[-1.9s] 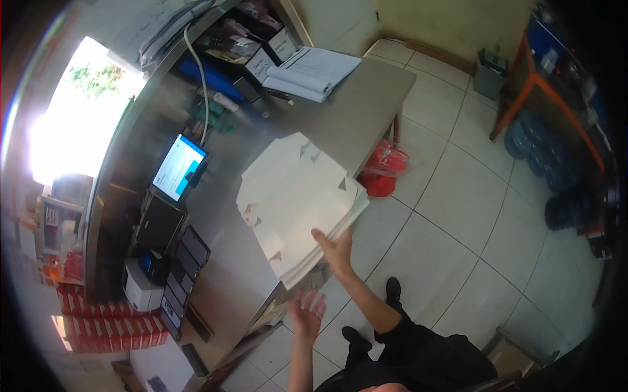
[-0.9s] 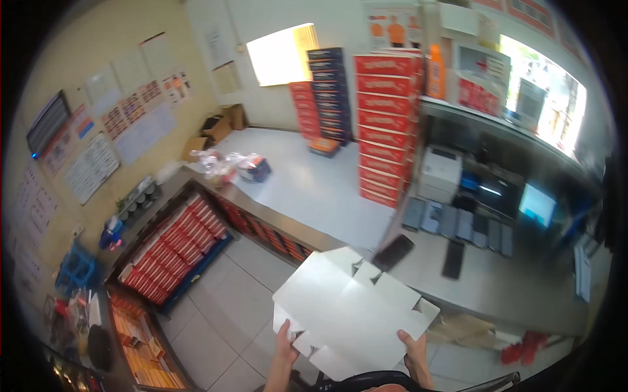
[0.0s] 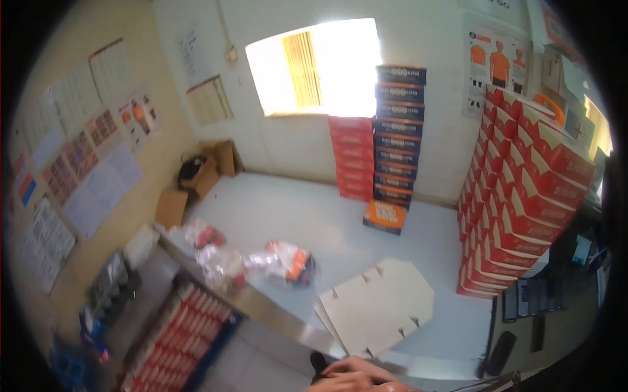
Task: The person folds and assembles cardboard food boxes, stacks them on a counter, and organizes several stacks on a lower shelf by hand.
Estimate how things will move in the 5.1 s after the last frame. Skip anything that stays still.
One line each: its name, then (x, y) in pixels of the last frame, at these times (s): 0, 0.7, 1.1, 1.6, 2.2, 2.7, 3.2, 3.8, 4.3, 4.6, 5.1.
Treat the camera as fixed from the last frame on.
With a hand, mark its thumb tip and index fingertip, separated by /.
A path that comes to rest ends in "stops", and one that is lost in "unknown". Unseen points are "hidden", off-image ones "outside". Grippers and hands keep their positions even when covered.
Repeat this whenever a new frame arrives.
white, orange and green food box: hidden (370, 308) (381, 321) (368, 330) (320, 323) (371, 327) (366, 345) (355, 303) (368, 298) (374, 292) (373, 306)
left hand: outside/(320, 351) (319, 326)/(330, 316) (349, 345)/(354, 339) (366, 362)/(375, 356) (366, 299)/(362, 290) (351, 348)/(363, 324) (371, 353)/(378, 352) (367, 301)/(364, 293) (382, 313)/(383, 299) (378, 298)/(379, 287) (389, 316)/(389, 301)
right hand: (335, 374)/(327, 361) (351, 351)/(348, 339) (395, 329)/(396, 322) (387, 354)/(380, 349) (382, 311)/(381, 307) (409, 305)/(415, 286) (416, 341)/(413, 334) (395, 309)/(398, 305) (403, 317)/(405, 310) (402, 312)/(404, 303) (400, 310)/(409, 304)

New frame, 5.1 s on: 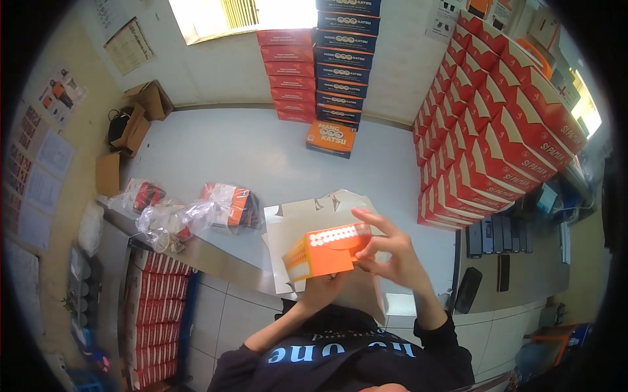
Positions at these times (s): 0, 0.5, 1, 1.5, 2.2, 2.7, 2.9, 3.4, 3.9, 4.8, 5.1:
white, orange and green food box: (329, 257) (335, 276) (350, 278) (359, 275) (317, 251) (337, 246) (330, 246) (353, 296) (355, 245) (398, 123) (397, 124)
left hand: (349, 266)/(347, 248) (323, 318)/(344, 230) (345, 314)/(342, 233) (350, 315)/(353, 249) (286, 220)/(319, 212) (312, 240)/(351, 231) (316, 262)/(339, 245) (359, 297)/(353, 252) (356, 283)/(320, 236) (325, 142)/(327, 121) (332, 155)/(345, 125)
right hand: (362, 260)/(371, 253) (417, 256)/(396, 243) (387, 309)/(382, 308) (400, 272)/(384, 268) (363, 298)/(341, 298) (342, 281)/(351, 249) (353, 269)/(365, 247) (353, 290)/(363, 255) (343, 302)/(363, 250) (396, 141)/(395, 128) (329, 248)/(324, 240)

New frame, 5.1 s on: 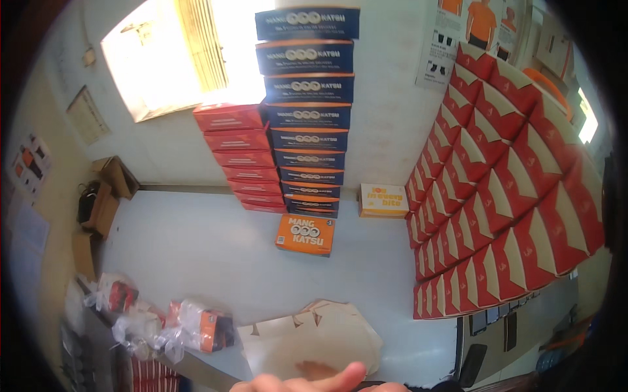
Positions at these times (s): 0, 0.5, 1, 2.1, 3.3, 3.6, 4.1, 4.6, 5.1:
white, orange and green food box: hidden (307, 343) outside outside outside outside outside outside outside
left hand: outside/(296, 349) outside/(326, 384) outside outside outside outside outside outside outside
right hand: (316, 352)/(309, 343) (315, 380)/(307, 374) outside outside outside outside outside outside outside

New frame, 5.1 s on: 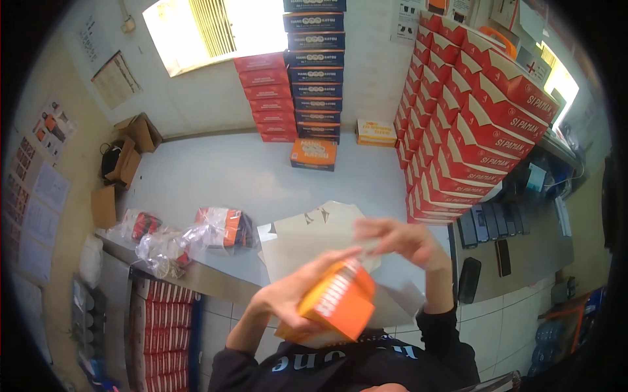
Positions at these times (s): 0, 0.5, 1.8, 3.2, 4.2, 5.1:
white, orange and green food box: (339, 302) (342, 279) (362, 284) (347, 293) (339, 216) (375, 123)
left hand: (324, 330)/(358, 256) (350, 315)/(329, 229) (359, 313)/(327, 221) (349, 308)/(337, 260) (337, 231)/(303, 209) (277, 252)/(267, 245)
right hand: (405, 293)/(377, 266) (369, 332)/(366, 325) (368, 287)/(364, 267) (349, 306)/(359, 262) (354, 255)/(377, 220) (365, 165)/(360, 153)

